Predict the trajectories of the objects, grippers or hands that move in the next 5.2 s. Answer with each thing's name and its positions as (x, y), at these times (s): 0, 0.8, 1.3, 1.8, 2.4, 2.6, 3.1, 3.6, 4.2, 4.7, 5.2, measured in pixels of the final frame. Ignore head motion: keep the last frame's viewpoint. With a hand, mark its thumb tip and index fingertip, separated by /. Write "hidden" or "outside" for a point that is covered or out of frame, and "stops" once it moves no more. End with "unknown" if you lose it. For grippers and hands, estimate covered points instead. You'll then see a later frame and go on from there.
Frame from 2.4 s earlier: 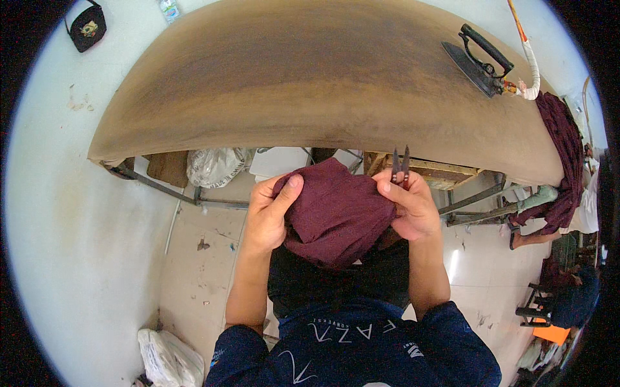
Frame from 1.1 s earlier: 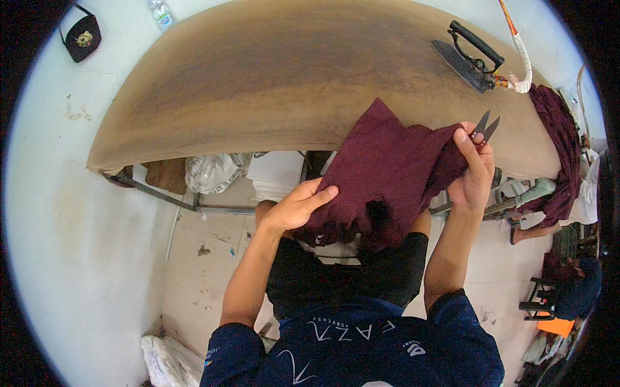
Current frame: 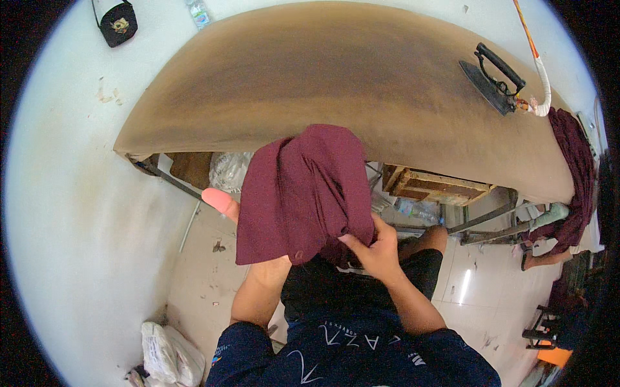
maroon buttoned shirt: (305, 193) (355, 205) (330, 223) (323, 222) (328, 218) (331, 215) (323, 210) (284, 208) (283, 208) (281, 205) (288, 203)
small thread snips: hidden (446, 186) (415, 226) (411, 222) (404, 219) (397, 226) (424, 201) (480, 221) (339, 216) (428, 219) (435, 221)
left hand: (214, 189)/(286, 141) (323, 241)/(326, 194) (330, 253)/(337, 219) (316, 253)/(325, 212) (328, 231)/(330, 208) (340, 220)/(346, 205) (316, 210)/(319, 206) (258, 211)/(258, 188) (260, 210)/(267, 183) (245, 205)/(249, 182) (243, 199)/(251, 177)
right hand: (342, 238)/(358, 207) (426, 196)/(426, 181) (370, 231)/(379, 210) (380, 210)/(386, 204) (377, 218)/(385, 213) (367, 222)/(376, 216) (400, 190)/(406, 185) (451, 217)/(459, 215) (313, 210)/(319, 201) (414, 215)/(415, 213) (416, 215)/(421, 214)

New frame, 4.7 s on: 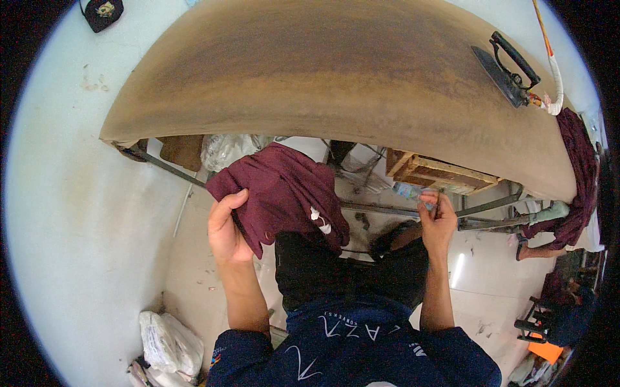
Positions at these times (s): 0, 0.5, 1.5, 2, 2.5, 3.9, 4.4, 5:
maroon buttoned shirt: (281, 193) (289, 191) (338, 179) (377, 225) (369, 217) (371, 222) (378, 223) (365, 236)
small thread snips: (435, 208) (442, 211) (364, 217) (412, 191) (413, 224) (419, 207) (420, 197) (385, 220)
left hand: (241, 196)/(245, 168) (238, 188)/(246, 163) (282, 205)/(338, 178) (365, 223)/(369, 216) (353, 210)/(356, 202) (350, 211)/(356, 200) (349, 218)/(357, 212) (363, 222)/(361, 216)
right hand: (420, 203)/(422, 201) (423, 203)/(427, 202) (334, 240)/(339, 212) (384, 211)/(381, 190) (390, 217)/(406, 181) (382, 208)/(388, 201) (393, 195)/(402, 181) (378, 229)/(384, 205)

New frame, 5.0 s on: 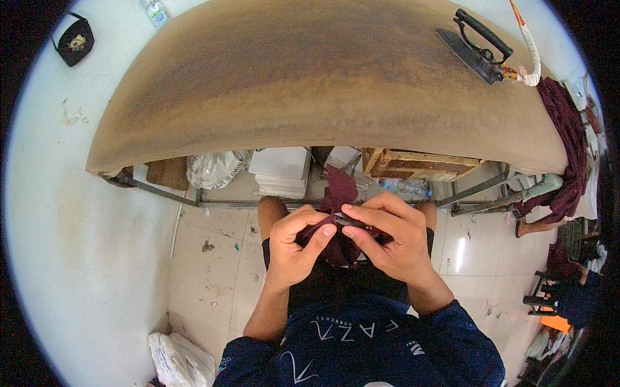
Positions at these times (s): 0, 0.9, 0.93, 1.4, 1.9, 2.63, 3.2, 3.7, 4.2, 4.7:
maroon buttoned shirt: (337, 240) (333, 221) (328, 224) (362, 219) (332, 232) (331, 234) (327, 231) (331, 237) (351, 223) (342, 228)
small thread snips: (354, 223) (357, 227) (352, 227) (409, 189) (373, 224) (352, 229) (362, 229) (369, 221) (411, 193) (387, 206)
left hand: (333, 226)/(331, 221) (334, 232)/(332, 224) (334, 232)/(333, 225) (327, 228)/(329, 221) (314, 218)/(330, 217) (318, 221)/(330, 215) (317, 220)/(330, 218) (303, 218)/(328, 227) (315, 227)/(318, 221) (317, 235)/(319, 223)
right hand: (349, 232)/(350, 208) (337, 232)/(344, 202) (333, 232)/(339, 204) (374, 193)/(382, 200) (356, 229)/(358, 200) (351, 235)/(354, 216) (343, 238)/(352, 205) (341, 243)/(349, 232) (379, 211)/(383, 201) (362, 211)/(367, 186)

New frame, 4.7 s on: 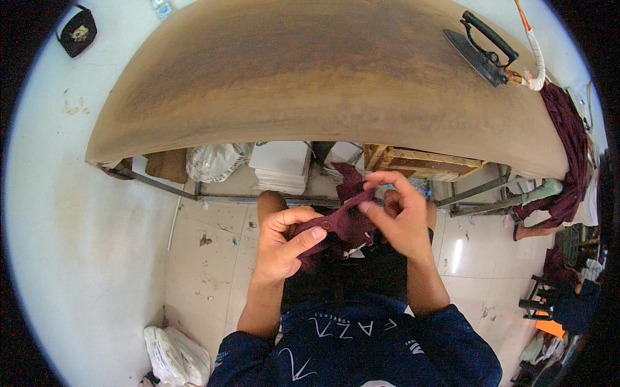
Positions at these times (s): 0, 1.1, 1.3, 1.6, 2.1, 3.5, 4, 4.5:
maroon buttoned shirt: (344, 224) (320, 218) (331, 228) (331, 226) (334, 222) (321, 216) (316, 223) (330, 224)
small thread snips: (389, 203) (359, 221) (360, 226) (382, 207) (395, 193) (352, 222) (362, 234) (375, 203)
left hand: (318, 230)/(321, 219) (327, 223)/(328, 215) (316, 215)/(323, 210) (304, 211)/(304, 181) (310, 229)/(318, 217) (323, 225)/(326, 217) (330, 228)/(332, 218) (328, 231)/(333, 222)
right hand: (364, 208)/(370, 182) (345, 230)/(353, 199) (333, 237)/(335, 214) (355, 211)/(361, 209) (369, 194)/(374, 186) (344, 228)/(350, 209) (336, 229)/(341, 210) (349, 198)/(352, 192)

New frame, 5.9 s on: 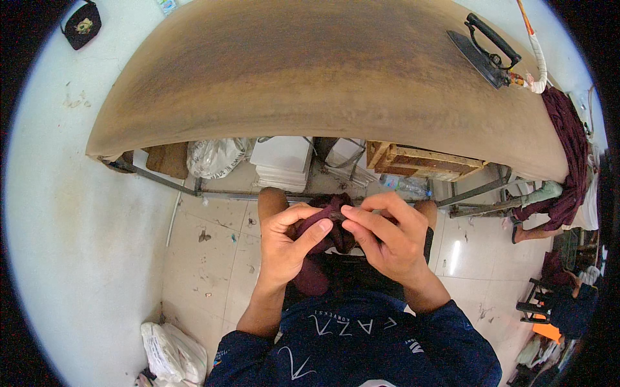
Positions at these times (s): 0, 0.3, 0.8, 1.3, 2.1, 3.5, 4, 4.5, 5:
maroon buttoned shirt: (325, 218) (323, 213) (319, 224) (321, 213) (319, 217) (316, 219) (339, 200) (342, 200) (336, 206)
small thread snips: (353, 218) (357, 215) (373, 204) (371, 196) (343, 214) (378, 191) (396, 170) (404, 170) (396, 182)
left hand: (328, 222)/(328, 214) (329, 218)/(328, 211) (274, 195)/(303, 175) (311, 220)/(312, 211) (326, 222)/(324, 212) (265, 191)/(278, 198) (246, 199)/(238, 190) (296, 181)/(299, 178) (271, 168)/(283, 169)
right hand: (349, 223)/(350, 207) (347, 225)/(353, 199) (344, 214)/(350, 203) (351, 201)/(359, 176) (345, 222)/(343, 207) (346, 206)/(346, 198) (375, 182)/(374, 172) (385, 178)/(380, 168) (375, 186)/(374, 180)

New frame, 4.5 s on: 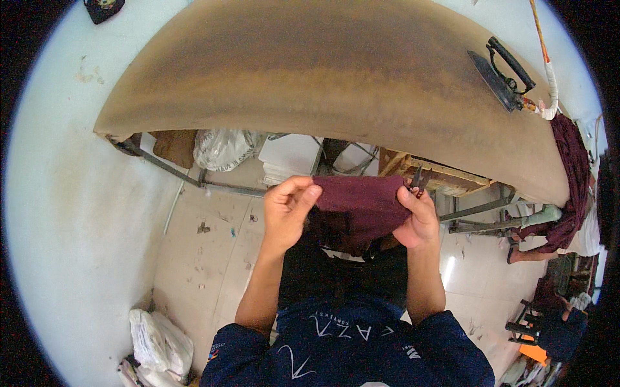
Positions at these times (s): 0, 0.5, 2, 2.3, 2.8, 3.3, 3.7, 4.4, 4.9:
maroon buttoned shirt: (356, 208) (351, 213) (338, 223) (335, 220) (339, 220) (341, 225) (342, 226) (341, 225) (345, 229)
small thread snips: (418, 184) (409, 195) (405, 186) (369, 219) (370, 204) (358, 209) (358, 210) (358, 209) (383, 211)
left hand: (313, 185)/(316, 182) (292, 169)/(302, 171) (286, 179)/(296, 179) (309, 180)/(315, 178) (306, 172)/(309, 166) (305, 173)/(311, 165) (307, 173)/(313, 164) (304, 175)/(314, 170) (308, 181)/(315, 177)
right hand: (400, 190)/(395, 180) (390, 197)/(388, 191) (388, 187)/(383, 191) (342, 226)/(343, 187) (350, 206)/(353, 193) (351, 219)/(351, 194) (349, 219)/(351, 195) (349, 217)/(347, 197) (352, 215)/(340, 208)

